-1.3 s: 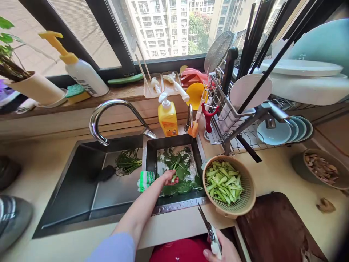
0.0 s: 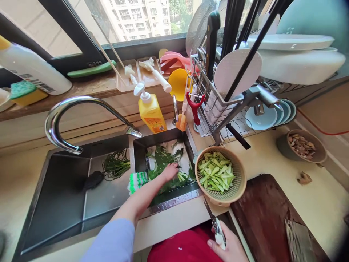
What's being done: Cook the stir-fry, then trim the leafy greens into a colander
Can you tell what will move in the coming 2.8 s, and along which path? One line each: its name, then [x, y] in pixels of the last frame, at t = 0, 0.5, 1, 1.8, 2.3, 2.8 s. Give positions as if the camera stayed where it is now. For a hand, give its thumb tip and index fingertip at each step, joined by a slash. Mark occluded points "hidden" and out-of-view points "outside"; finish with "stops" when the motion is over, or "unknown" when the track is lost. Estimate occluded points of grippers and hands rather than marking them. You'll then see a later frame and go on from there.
white-handled kitchen scissors: [216, 226] [201, 216] [200, 214] [232, 219] [189, 215] hidden
bunch of leafy greens: [170, 182] [165, 184] [170, 194] [206, 189] [146, 199] outside
left hand: [177, 174]/[178, 176] [172, 169]/[170, 175] [182, 187]/[184, 184] [220, 183]/[217, 183] [144, 190]/[148, 181] outside
right hand: [210, 241]/[211, 234] [195, 234]/[197, 226] [193, 227]/[194, 218] [221, 216]/[222, 220] [177, 227]/[184, 225] unknown

